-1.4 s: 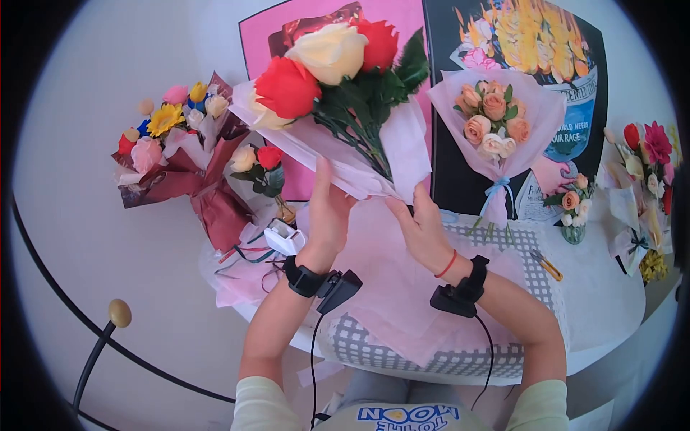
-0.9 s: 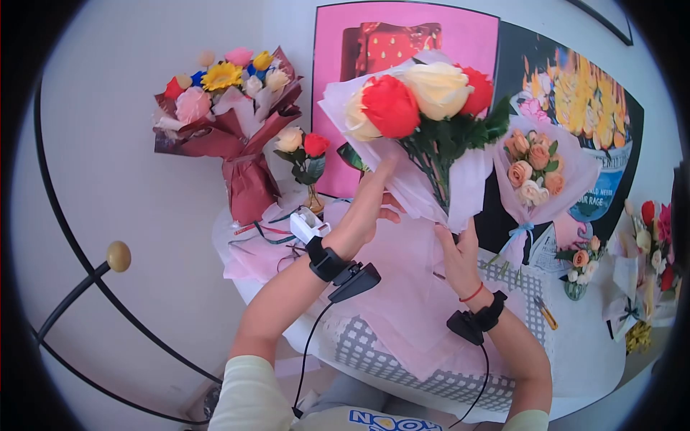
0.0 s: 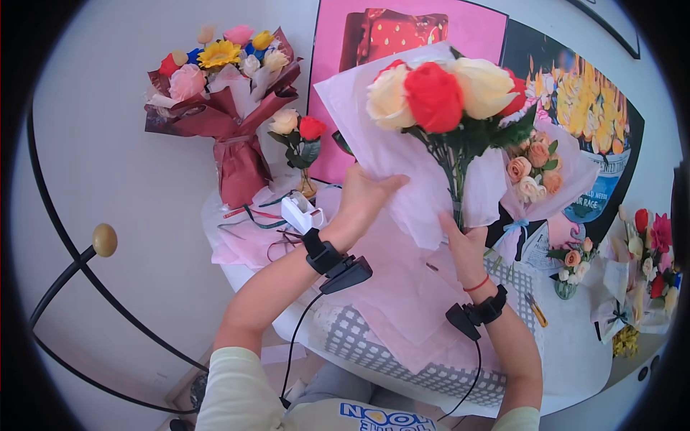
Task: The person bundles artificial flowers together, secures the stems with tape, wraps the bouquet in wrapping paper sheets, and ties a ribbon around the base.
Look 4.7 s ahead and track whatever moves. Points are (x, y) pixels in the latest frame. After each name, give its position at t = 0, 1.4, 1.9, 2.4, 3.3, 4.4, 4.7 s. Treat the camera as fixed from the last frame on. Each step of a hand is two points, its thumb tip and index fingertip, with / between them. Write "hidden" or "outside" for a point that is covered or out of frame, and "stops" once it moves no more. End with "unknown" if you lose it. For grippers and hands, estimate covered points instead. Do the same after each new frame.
bunch of multicolored artificial roses: (447, 129) (479, 161) (458, 165) (428, 219) (434, 210) (408, 225) (388, 244)
folded pale pink wrapping paper: (404, 162) (387, 163) (374, 198) (358, 266) (327, 288) (347, 292) (342, 296)
left hand: (406, 179)/(401, 168) (353, 172)/(379, 164) (344, 188)/(353, 182) (310, 261)/(327, 267) (270, 283)/(283, 282) (293, 277)/(323, 282) (313, 292)/(326, 290)
right hand: (442, 216)/(450, 199) (448, 229)/(454, 213) (444, 246)/(447, 236) (446, 289)/(454, 299) (442, 285)/(449, 294) (418, 316)/(427, 327) (412, 318)/(415, 326)

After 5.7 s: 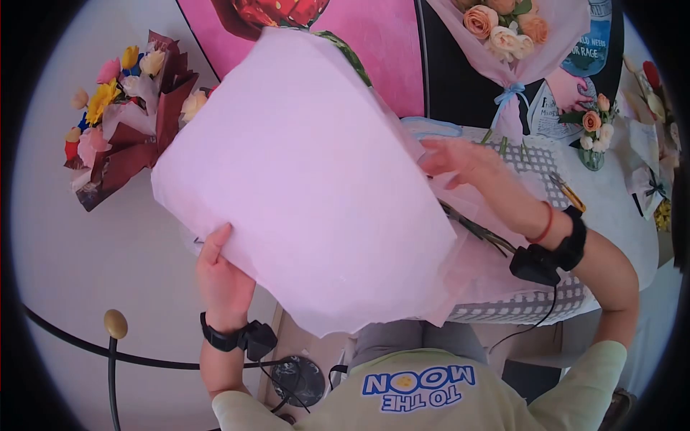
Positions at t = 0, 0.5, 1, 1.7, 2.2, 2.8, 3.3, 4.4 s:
folded pale pink wrapping paper: (307, 189) (294, 161) (274, 243) (346, 233) (344, 235) (349, 233) (349, 238) (354, 244)
left hand: (221, 229)/(236, 205) (240, 164)/(258, 144) (259, 164)/(269, 163) (206, 205)/(242, 190) (270, 242)/(260, 243) (266, 244)/(265, 232) (258, 238)/(266, 233) (259, 239)/(229, 215)
right hand: (439, 169)/(428, 151) (388, 213)/(381, 165) (341, 192)/(336, 161) (408, 201)/(420, 192) (414, 196)/(412, 184) (403, 156)/(399, 163) (397, 133)/(400, 147) (408, 126)/(406, 137)

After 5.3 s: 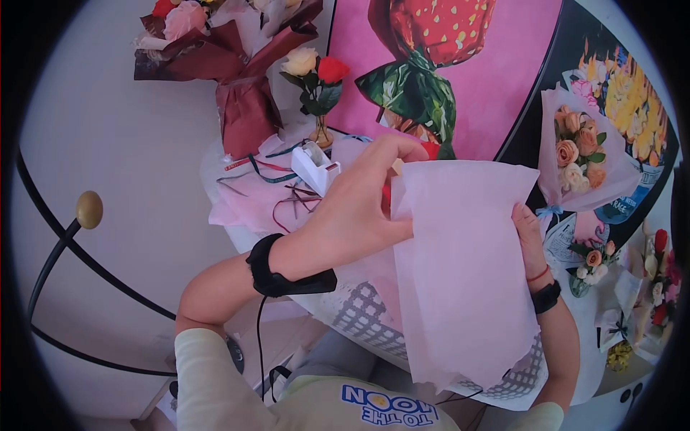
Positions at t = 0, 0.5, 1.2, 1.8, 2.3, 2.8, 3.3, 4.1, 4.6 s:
folded pale pink wrapping paper: (466, 269) (466, 268) (467, 271) (471, 273) (468, 274) (464, 277) (456, 272) (457, 249) (449, 245)
left hand: (421, 223)/(420, 164) (406, 211)/(427, 165) (406, 218)/(419, 191) (416, 231)/(437, 194) (398, 222)/(428, 193) (389, 228)/(390, 211) (384, 185)/(391, 162) (389, 174)/(402, 173) (383, 185)/(394, 186)
right hand: (517, 203)/(498, 204) (518, 205)/(503, 205) (524, 207)/(506, 206) (519, 208)/(502, 208) (517, 209)/(500, 208) (518, 213)/(502, 211) (524, 214)/(512, 213) (528, 197)/(518, 204) (523, 176)/(511, 178)

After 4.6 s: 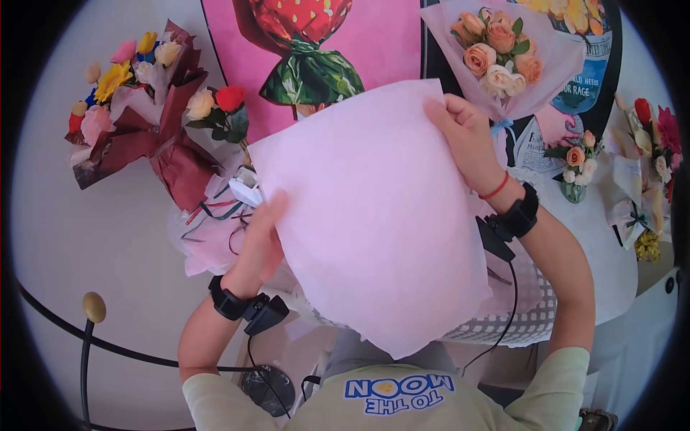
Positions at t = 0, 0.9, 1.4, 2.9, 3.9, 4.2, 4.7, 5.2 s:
bunch of multicolored artificial roses: hidden (366, 155) (336, 118) (313, 180) (307, 182) (297, 179) (275, 149) (283, 116)
folded pale pink wrapping paper: (372, 215) (264, 205) (326, 220) (326, 224) (331, 220) (333, 220) (303, 198) (297, 183)
left hand: (277, 189)/(299, 182) (210, 227)/(214, 217) (284, 229)/(295, 223) (314, 230)/(336, 225) (320, 203)/(342, 202) (324, 197)/(341, 194) (331, 181)/(345, 173) (331, 157)/(346, 151)
right hand: (429, 107)/(418, 115) (413, 219)/(418, 209) (405, 192)/(405, 178) (372, 194)/(376, 193) (374, 235)/(367, 219) (375, 241)/(363, 222) (359, 236)/(365, 213) (357, 208)/(358, 160)

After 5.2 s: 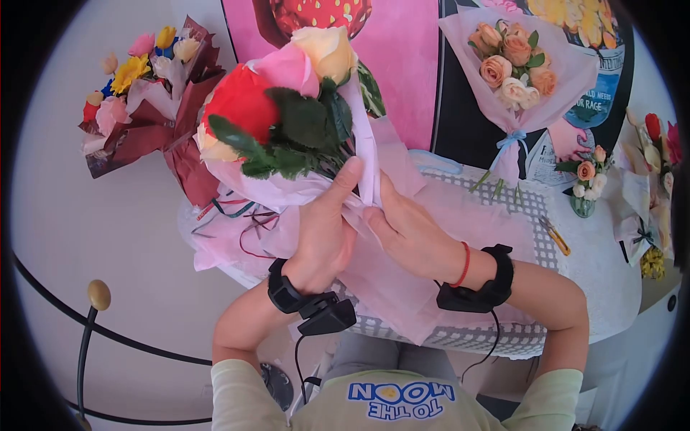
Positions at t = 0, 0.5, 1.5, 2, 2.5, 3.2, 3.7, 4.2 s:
bunch of multicolored artificial roses: (302, 119) (310, 102) (289, 62) (329, 37) (371, 29) (334, 51) (330, 44) (335, 53)
folded pale pink wrapping paper: (313, 185) (311, 169) (295, 155) (379, 97) (424, 89) (404, 91) (403, 96) (417, 98)
left hand: (348, 162)/(363, 157) (350, 148)/(376, 144) (392, 125)/(423, 146) (399, 109)/(393, 133) (418, 122)/(414, 147) (407, 126)/(401, 138) (357, 120)/(358, 109) (359, 122)/(360, 117)
right hand: (371, 214)/(373, 166) (359, 217)/(373, 148) (378, 205)/(418, 110) (406, 146)/(420, 76) (424, 126)/(419, 53) (387, 166)/(376, 157) (384, 162)/(377, 149) (401, 137)/(388, 122)

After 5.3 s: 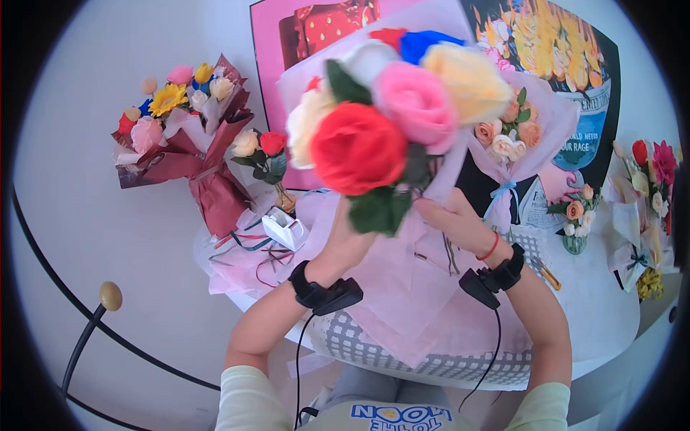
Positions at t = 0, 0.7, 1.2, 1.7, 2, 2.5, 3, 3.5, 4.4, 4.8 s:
bunch of multicolored artificial roses: (399, 135) (434, 151) (407, 204) (373, 247) (383, 239) (409, 218) (428, 203) (419, 193) (413, 127) (424, 127)
folded pale pink wrapping paper: (442, 172) (351, 78) (360, 103) (305, 167) (317, 162) (325, 158) (344, 148) (349, 127) (310, 98) (322, 89)
left hand: (389, 208)/(385, 184) (283, 141)/(292, 136) (264, 140)/(276, 129) (312, 133)/(339, 127) (316, 115)/(337, 91) (309, 165)/(304, 165) (308, 196)/(308, 204) (297, 186)/(293, 197) (403, 199)/(405, 212) (417, 210)/(406, 220)
right hand: (418, 206)/(421, 216) (441, 219)/(434, 216) (436, 236)/(428, 227) (424, 266)/(419, 260) (427, 265)/(422, 260) (439, 253)/(429, 233) (452, 244)/(440, 226) (448, 238)/(443, 231) (433, 208)/(446, 222) (435, 209)/(444, 221)

